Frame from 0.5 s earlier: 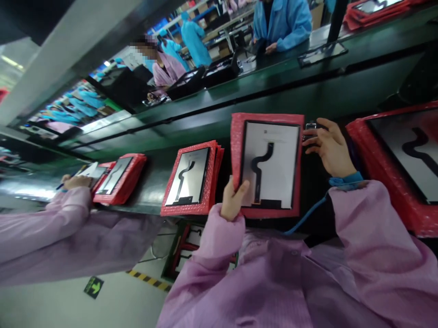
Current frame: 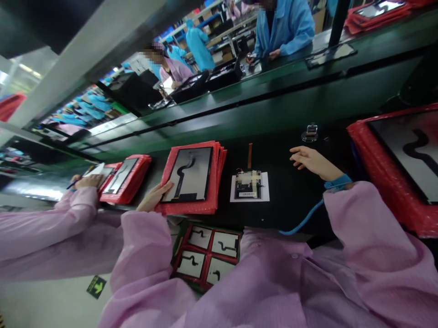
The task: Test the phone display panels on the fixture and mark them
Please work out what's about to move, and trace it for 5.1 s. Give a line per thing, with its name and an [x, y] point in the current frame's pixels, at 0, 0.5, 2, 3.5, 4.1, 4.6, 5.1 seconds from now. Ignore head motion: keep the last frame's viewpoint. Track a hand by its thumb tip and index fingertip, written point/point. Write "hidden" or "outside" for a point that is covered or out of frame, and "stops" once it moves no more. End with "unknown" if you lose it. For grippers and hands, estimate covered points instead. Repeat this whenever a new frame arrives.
display panel on red bubble-wrap sleeve: [230, 171] [193, 175] stops
display panel with black flex cable: [414, 155] [414, 155] [310, 180] [293, 178] stops
red bubble-wrap sleeve: [411, 159] [411, 159] [310, 188] [292, 180] stops
right hand: [291, 156]/[288, 153] [293, 173]/[289, 167] [354, 218]/[363, 206] [281, 180]/[289, 158] [282, 181]/[289, 157] [280, 180]/[286, 155] [281, 179]/[287, 153]

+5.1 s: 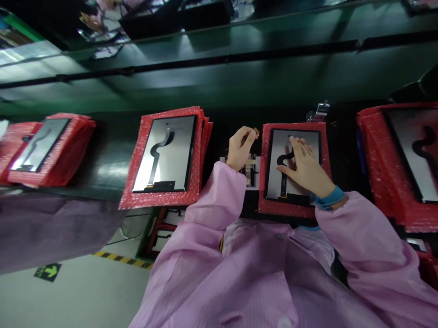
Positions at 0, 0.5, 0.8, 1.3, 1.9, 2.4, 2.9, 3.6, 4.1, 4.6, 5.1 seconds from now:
orange fixture ribbon cable: [252, 134] [254, 136] [255, 140] hidden hidden hidden hidden hidden [251, 149] stops
left hand: [256, 127]/[256, 138] [259, 131]/[258, 142] [261, 136]/[262, 142] [265, 150]/[264, 157] [265, 154]/[264, 161] [266, 154]/[265, 161] [266, 157]/[264, 163] [267, 158]/[265, 162] [248, 180]/[251, 171] [245, 182]/[253, 173] [269, 192]/[275, 181]
right hand: [279, 165]/[289, 136] [278, 166]/[282, 140] [286, 149]/[290, 128] [273, 158]/[276, 164] [272, 159]/[276, 165] [272, 159]/[277, 165] [271, 161]/[275, 166] [270, 162]/[272, 166] [289, 143]/[281, 141] [315, 139]/[312, 136] [314, 193]/[319, 183]

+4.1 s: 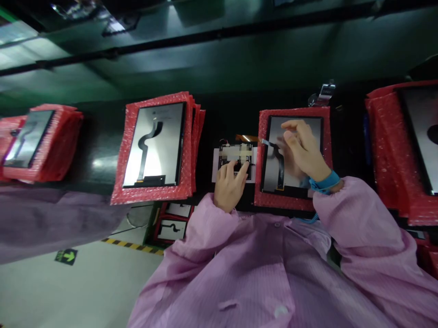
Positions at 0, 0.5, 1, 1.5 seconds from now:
display panel with black flex cable: [292, 156] [292, 156] [294, 157] [253, 156]
left hand: [244, 173]/[247, 163] [241, 174]/[250, 165] [266, 185]/[273, 174] [250, 144]/[255, 120]
right hand: [286, 133]/[279, 130] [316, 127]/[313, 123] [313, 187]/[319, 175] [284, 208]/[281, 172]

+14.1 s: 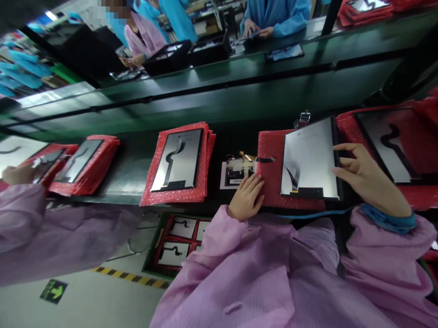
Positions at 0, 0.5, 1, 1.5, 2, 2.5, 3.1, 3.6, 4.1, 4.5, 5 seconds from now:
display panel with black flex cable: [310, 161] [289, 165] [287, 166] [287, 166] [287, 166] [287, 166] [287, 166] [287, 166] [285, 168] [288, 161] [287, 157]
red bubble-wrap sleeve: [290, 169] [290, 169] [290, 169] [290, 169] [290, 169] [290, 169] [290, 169] [290, 169] [284, 171] [288, 161] [288, 154]
orange fixture ribbon cable: [247, 157] [247, 157] [250, 153] [253, 157] hidden hidden hidden [243, 140] stops
left hand: [263, 195]/[265, 182] [264, 195]/[268, 182] [254, 164]/[258, 159] [257, 154]/[257, 161] [255, 155]/[254, 162] [256, 161]/[257, 165] [255, 160]/[257, 165] [255, 153]/[246, 132] [278, 197]/[275, 172] [278, 198]/[272, 169] [267, 175]/[260, 166]
right hand: [327, 168]/[329, 149] [310, 173]/[309, 157] [268, 156]/[266, 154] [290, 211]/[276, 196] [257, 161]/[259, 162] [261, 162]/[262, 164] [258, 162]/[263, 164] [288, 132]/[287, 138] [307, 135]/[305, 135] [309, 121]/[313, 123] [318, 114]/[322, 115]

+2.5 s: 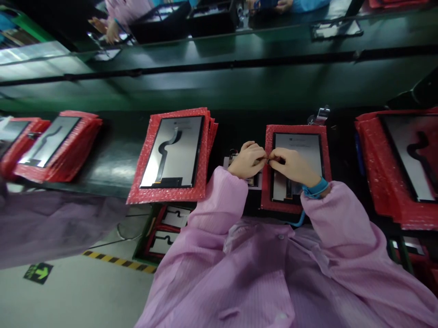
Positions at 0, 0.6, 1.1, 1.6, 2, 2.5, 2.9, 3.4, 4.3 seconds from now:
display panel with black flex cable: [297, 168] [297, 168] [297, 168] [291, 168] [298, 162] [299, 159] [216, 143] [171, 151] [168, 152]
red bubble-wrap sleeve: [297, 169] [297, 169] [297, 169] [290, 171] [297, 162] [300, 155] [214, 141] [171, 154] [168, 155]
left hand: [264, 159]/[265, 164] [263, 159]/[264, 164] [266, 152]/[257, 126] [285, 201]/[285, 175] [284, 202]/[282, 171] [277, 178]/[268, 166] [196, 165]/[186, 170] [142, 164]/[142, 172] [134, 183]/[135, 182]
right hand: [271, 163]/[272, 164] [267, 161]/[272, 165] [304, 130]/[301, 137] [321, 135]/[319, 134] [330, 120]/[334, 122] [347, 113]/[349, 115] [316, 126]/[325, 107] [303, 124]/[321, 104] [305, 130]/[322, 104]

